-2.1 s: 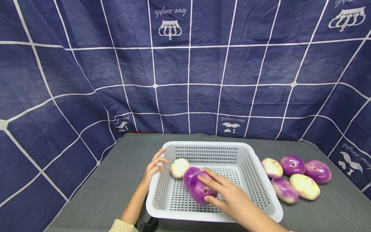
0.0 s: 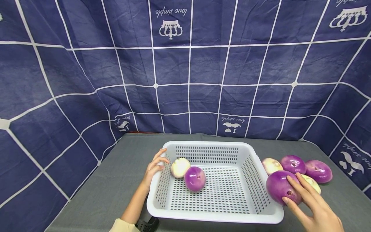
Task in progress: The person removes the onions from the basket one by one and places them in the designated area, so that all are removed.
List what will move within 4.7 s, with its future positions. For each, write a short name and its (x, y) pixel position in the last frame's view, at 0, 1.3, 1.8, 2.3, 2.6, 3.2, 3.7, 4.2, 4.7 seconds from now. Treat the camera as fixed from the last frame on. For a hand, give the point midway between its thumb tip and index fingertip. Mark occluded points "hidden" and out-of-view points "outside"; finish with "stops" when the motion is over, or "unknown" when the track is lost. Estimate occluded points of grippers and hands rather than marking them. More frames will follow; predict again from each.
purple onion: (284, 188) (329, 183) (331, 187) (333, 191) (332, 191) (335, 192) stops
right hand: (285, 190) (339, 176) unknown

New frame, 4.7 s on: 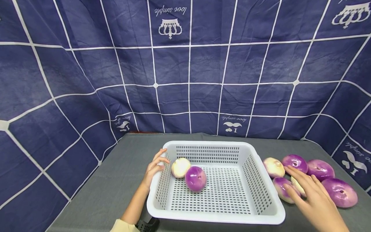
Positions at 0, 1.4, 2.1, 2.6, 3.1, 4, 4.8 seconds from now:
right hand: (286, 180) (235, 155) (207, 157) (196, 164) (191, 170) (189, 176) (189, 177)

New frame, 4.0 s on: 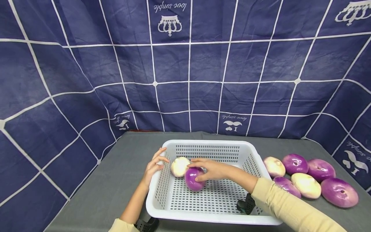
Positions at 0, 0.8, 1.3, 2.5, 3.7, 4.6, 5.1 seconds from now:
purple onion: (195, 179) (195, 178) (195, 177) (209, 150) (237, 154) (270, 173) (286, 188)
right hand: (189, 175) (189, 177) (189, 175) (206, 146) (239, 150) (277, 169) (294, 186)

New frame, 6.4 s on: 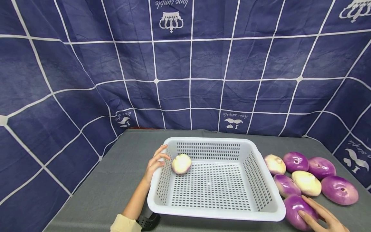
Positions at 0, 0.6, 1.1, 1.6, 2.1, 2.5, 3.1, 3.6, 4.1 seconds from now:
right hand: (303, 206) (303, 202) (302, 202) (305, 201) (302, 201) (285, 199) (264, 189) (248, 182) (232, 172)

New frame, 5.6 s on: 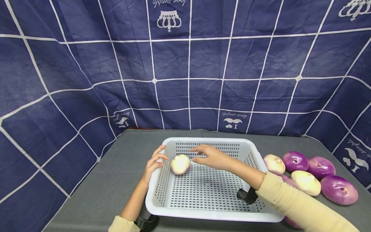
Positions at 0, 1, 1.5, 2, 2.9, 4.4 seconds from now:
white onion with purple tinge: (180, 165) (180, 165) (180, 165) (180, 165) (180, 161) (195, 157)
right hand: (189, 157) (176, 159) (175, 162) (175, 163) (175, 158) (193, 154)

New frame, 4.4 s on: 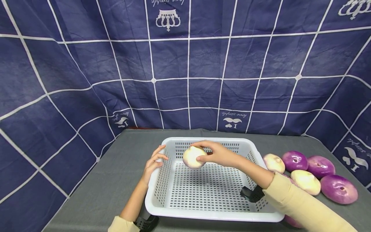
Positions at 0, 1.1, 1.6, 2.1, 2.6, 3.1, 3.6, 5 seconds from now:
white onion with purple tinge: (194, 157) (244, 150) (283, 164) (311, 177) (323, 185) (328, 195) (331, 204) (324, 211)
right hand: (192, 154) (251, 146) (294, 163) (325, 178) (338, 187) (339, 194) (342, 203) unknown

